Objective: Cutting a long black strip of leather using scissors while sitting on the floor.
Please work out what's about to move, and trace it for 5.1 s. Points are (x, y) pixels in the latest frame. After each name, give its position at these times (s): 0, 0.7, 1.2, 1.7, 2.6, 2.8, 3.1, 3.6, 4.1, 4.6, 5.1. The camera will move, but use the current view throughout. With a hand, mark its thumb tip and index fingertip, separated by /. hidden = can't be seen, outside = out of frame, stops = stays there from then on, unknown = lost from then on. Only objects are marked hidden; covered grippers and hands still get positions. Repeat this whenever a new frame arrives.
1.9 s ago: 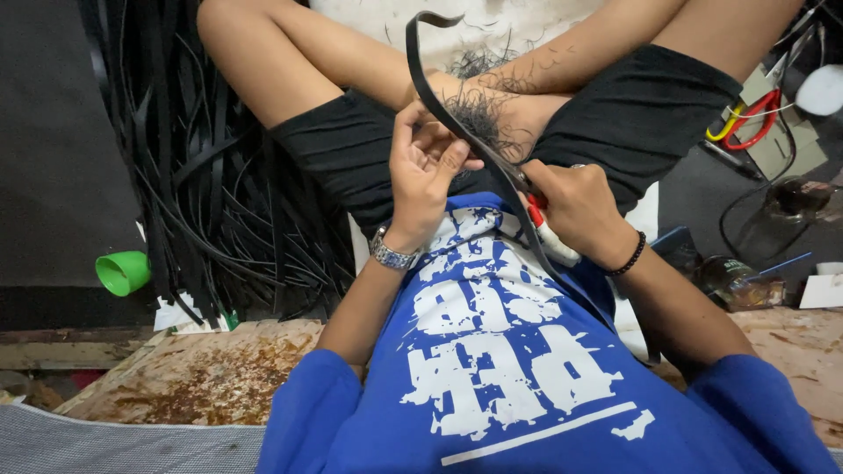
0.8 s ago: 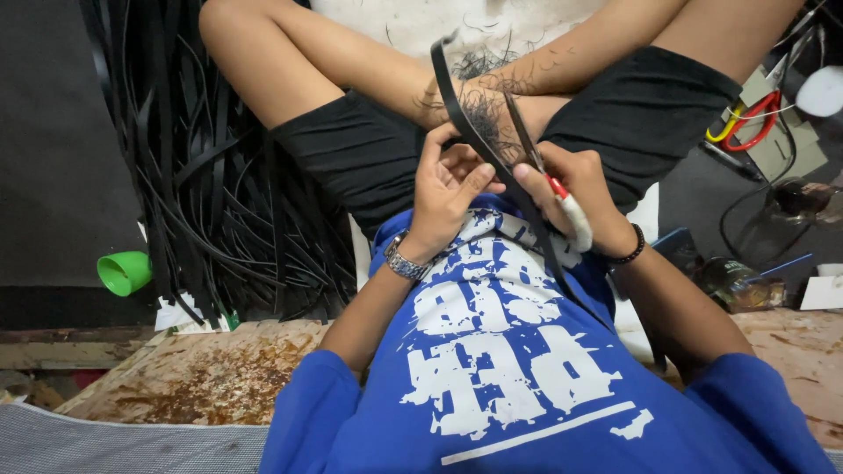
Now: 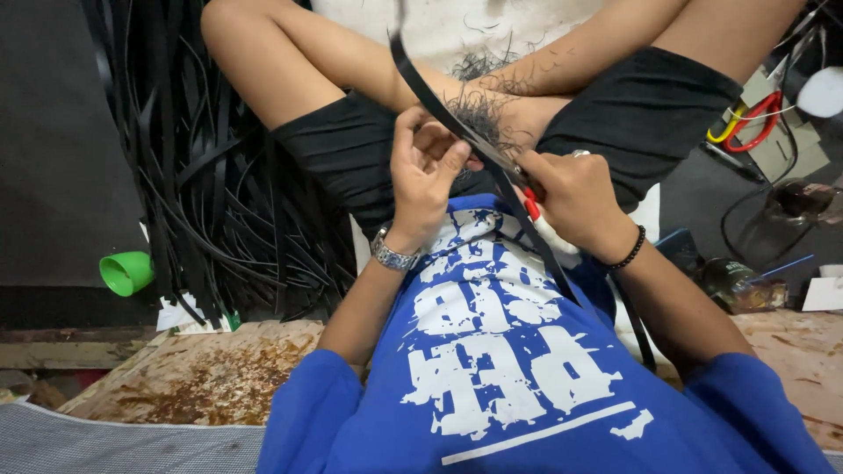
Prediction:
scissors with red and white handles: (524, 192) (524, 193) (544, 186) (540, 200) (523, 193) (547, 184) (534, 198) (520, 196) stops
left hand: (462, 143)/(433, 107) (480, 159)/(453, 115) (485, 166)/(455, 117) (440, 134)/(406, 86) (480, 164)/(447, 113) (481, 166)/(447, 114) (452, 139)/(427, 86) (444, 136)/(398, 97) (446, 141)/(402, 104) (471, 156)/(433, 109) (481, 168)/(449, 114)
right hand: (510, 188)/(531, 182) (516, 184)/(530, 178) (509, 178)/(524, 191) (513, 198)/(522, 178) (511, 185)/(525, 179) (510, 175)/(521, 181) (505, 195)/(510, 201) (501, 196)/(522, 182) (507, 191)/(528, 188) (513, 188)/(526, 180) (517, 182)/(523, 174)

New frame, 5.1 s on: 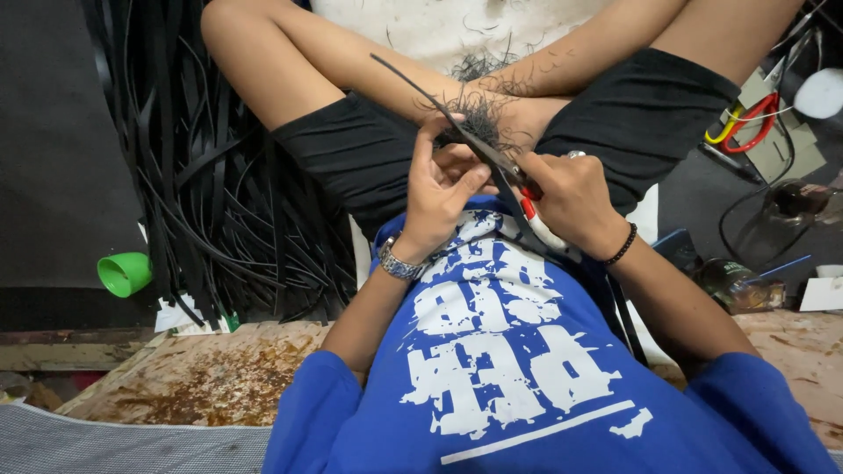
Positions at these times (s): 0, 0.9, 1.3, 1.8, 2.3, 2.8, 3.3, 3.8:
long black leather strip: (503, 191) (490, 190) (492, 210) (494, 216) (490, 217) (486, 224) (491, 231) (491, 212)
scissors with red and white handles: (523, 192) (537, 196) (522, 192) (538, 188) (524, 198) (524, 198) (519, 198) (604, 138)
left hand: (481, 168)/(450, 114) (440, 129)/(417, 96) (470, 148)/(450, 112) (484, 157)/(468, 116) (466, 140)/(450, 100) (454, 141)/(439, 116) (467, 153)/(456, 135) (406, 108)/(392, 77)
right hand: (517, 182)/(523, 174) (507, 184)/(525, 173) (503, 180)/(522, 176) (510, 172)/(522, 167) (493, 194)/(504, 197) (499, 192)/(512, 178) (499, 188)/(515, 182) (599, 149)/(614, 117)

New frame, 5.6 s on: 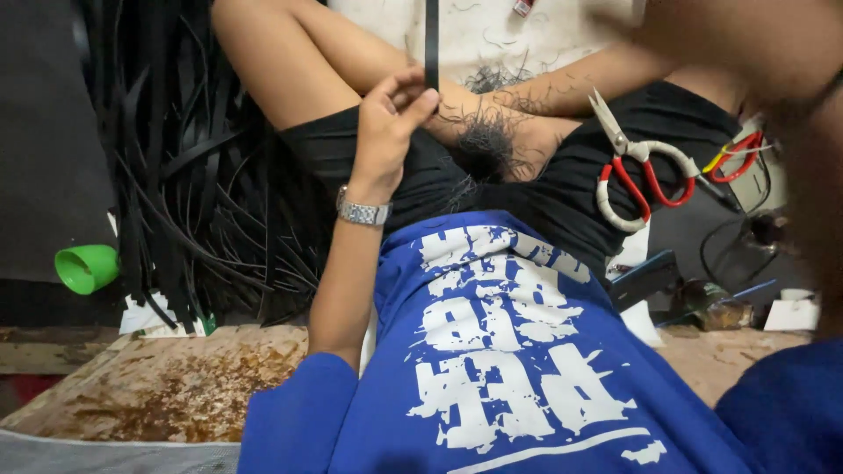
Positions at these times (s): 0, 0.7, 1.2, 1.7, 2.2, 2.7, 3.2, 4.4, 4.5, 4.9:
long black leather strip: (432, 46) (476, 77) (466, 90) (472, 96) (483, 97) (458, 94) (456, 101) (462, 110) (455, 110) (465, 118)
scissors with red and white handles: (630, 161) (578, 211) (542, 213) (545, 214) (574, 200) (564, 203) (544, 215) (578, 195) (575, 202) (545, 211)
left hand: (432, 100)/(429, 75) (500, 154)/(485, 120) (500, 168)/(480, 133) (509, 177)/(488, 140) (516, 181)/(497, 147) (485, 143)/(473, 110) (490, 168)/(472, 134) (474, 136)/(461, 101) (469, 136)/(451, 99) (493, 164)/(469, 124)

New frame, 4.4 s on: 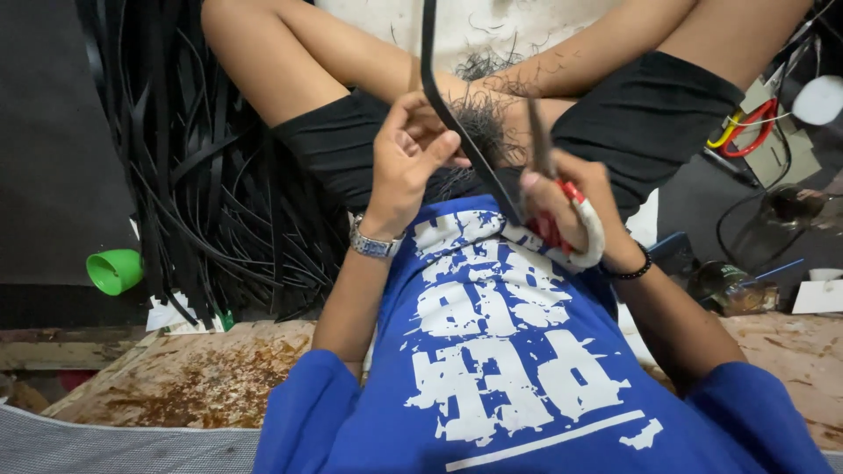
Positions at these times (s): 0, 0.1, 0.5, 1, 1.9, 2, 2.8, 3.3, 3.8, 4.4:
long black leather strip: (440, 108) (432, 108) (444, 115) (459, 124) (435, 120) (432, 120) (443, 123) (452, 125) (464, 123) (456, 118)
scissors with red and white handles: (558, 188) (558, 196) (530, 206) (529, 205) (572, 188) (571, 188) (528, 201) (527, 198) (552, 180) (573, 195)
left hand: (454, 134)/(438, 98) (448, 134)/(428, 97) (476, 160)/(450, 121) (490, 175)/(465, 132) (448, 137)/(422, 102) (446, 137)/(418, 102) (472, 150)/(443, 118) (484, 162)/(459, 126) (491, 158)/(473, 129) (460, 125)/(448, 107)
right hand: (521, 183)/(530, 193) (525, 185)/(536, 181) (523, 204)/(530, 192) (527, 195)/(528, 191) (540, 184)/(543, 199) (540, 182)/(547, 180) (527, 193)/(533, 185) (531, 189)/(532, 183) (518, 170)/(536, 186) (543, 191)/(554, 191)

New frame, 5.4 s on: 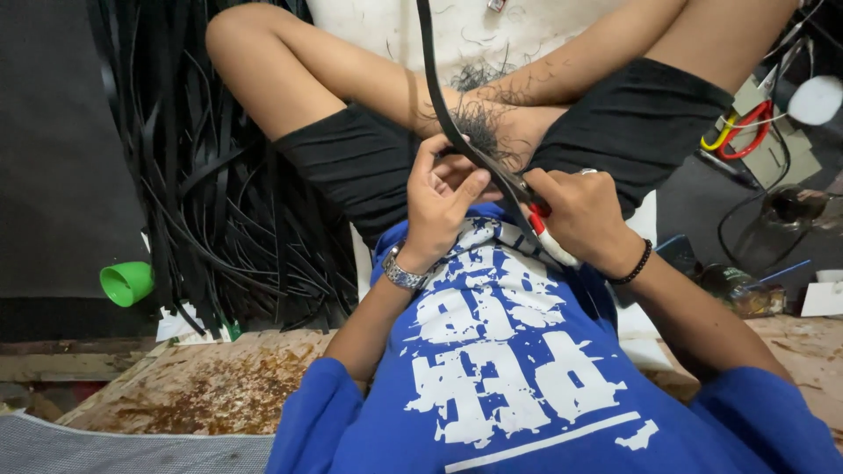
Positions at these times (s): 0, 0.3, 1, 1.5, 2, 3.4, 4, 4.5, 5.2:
long black leather strip: (454, 136) (456, 136) (461, 131) (442, 136) (436, 140) (452, 145) (453, 145) (460, 147) (454, 139)
scissors with red and white handles: (531, 207) (530, 206) (572, 202) (553, 208) (566, 200) (525, 203) (526, 203) (539, 193) (543, 209)
left hand: (485, 172)/(463, 134) (488, 178)/(464, 136) (445, 127)/(404, 68) (439, 144)/(430, 114) (436, 151)/(404, 115) (475, 178)/(451, 143) (478, 178)/(455, 144) (485, 182)/(463, 146) (444, 139)/(420, 110)
right hand: (535, 200)/(532, 190) (536, 197)/(536, 192) (541, 201)/(534, 214) (523, 211)/(529, 217) (535, 204)/(537, 205) (522, 196)/(528, 185) (528, 192)/(527, 186) (513, 186)/(525, 187) (520, 205)/(538, 190)

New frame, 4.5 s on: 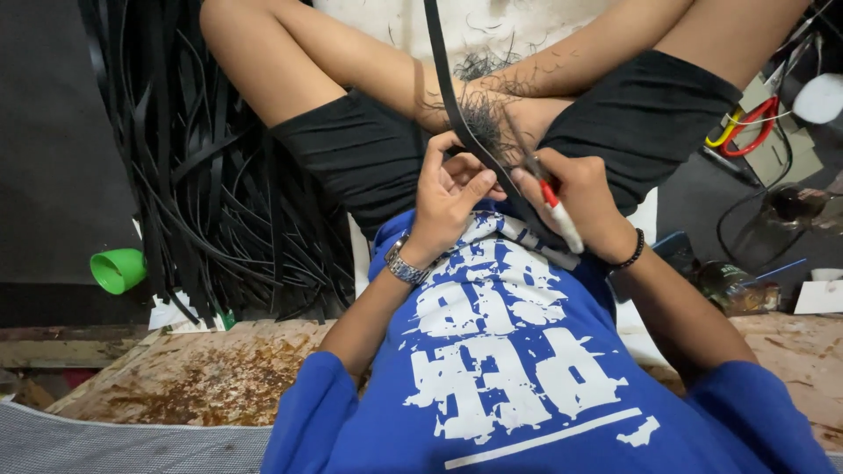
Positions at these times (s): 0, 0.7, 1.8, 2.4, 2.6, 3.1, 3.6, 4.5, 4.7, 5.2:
scissors with red and white handles: (545, 188) (549, 204) (532, 201) (551, 194) (542, 206) (542, 201) (524, 200) (545, 205) (560, 190) (529, 202)
left hand: (491, 175)/(469, 137) (452, 130)/(427, 99) (490, 171)/(468, 136) (495, 174)/(476, 140) (475, 154)/(466, 126) (450, 133)/(426, 103) (467, 152)/(447, 121) (452, 136)/(446, 105) (446, 135)/(429, 100) (470, 157)/(442, 117)
right hand: (519, 181)/(531, 181) (525, 200)/(544, 185) (534, 192)/(536, 183) (523, 184)/(537, 192) (512, 196)/(524, 203) (523, 200)/(536, 191) (518, 196)/(526, 183) (517, 197)/(527, 208) (529, 181)/(546, 178) (515, 197)/(534, 190)

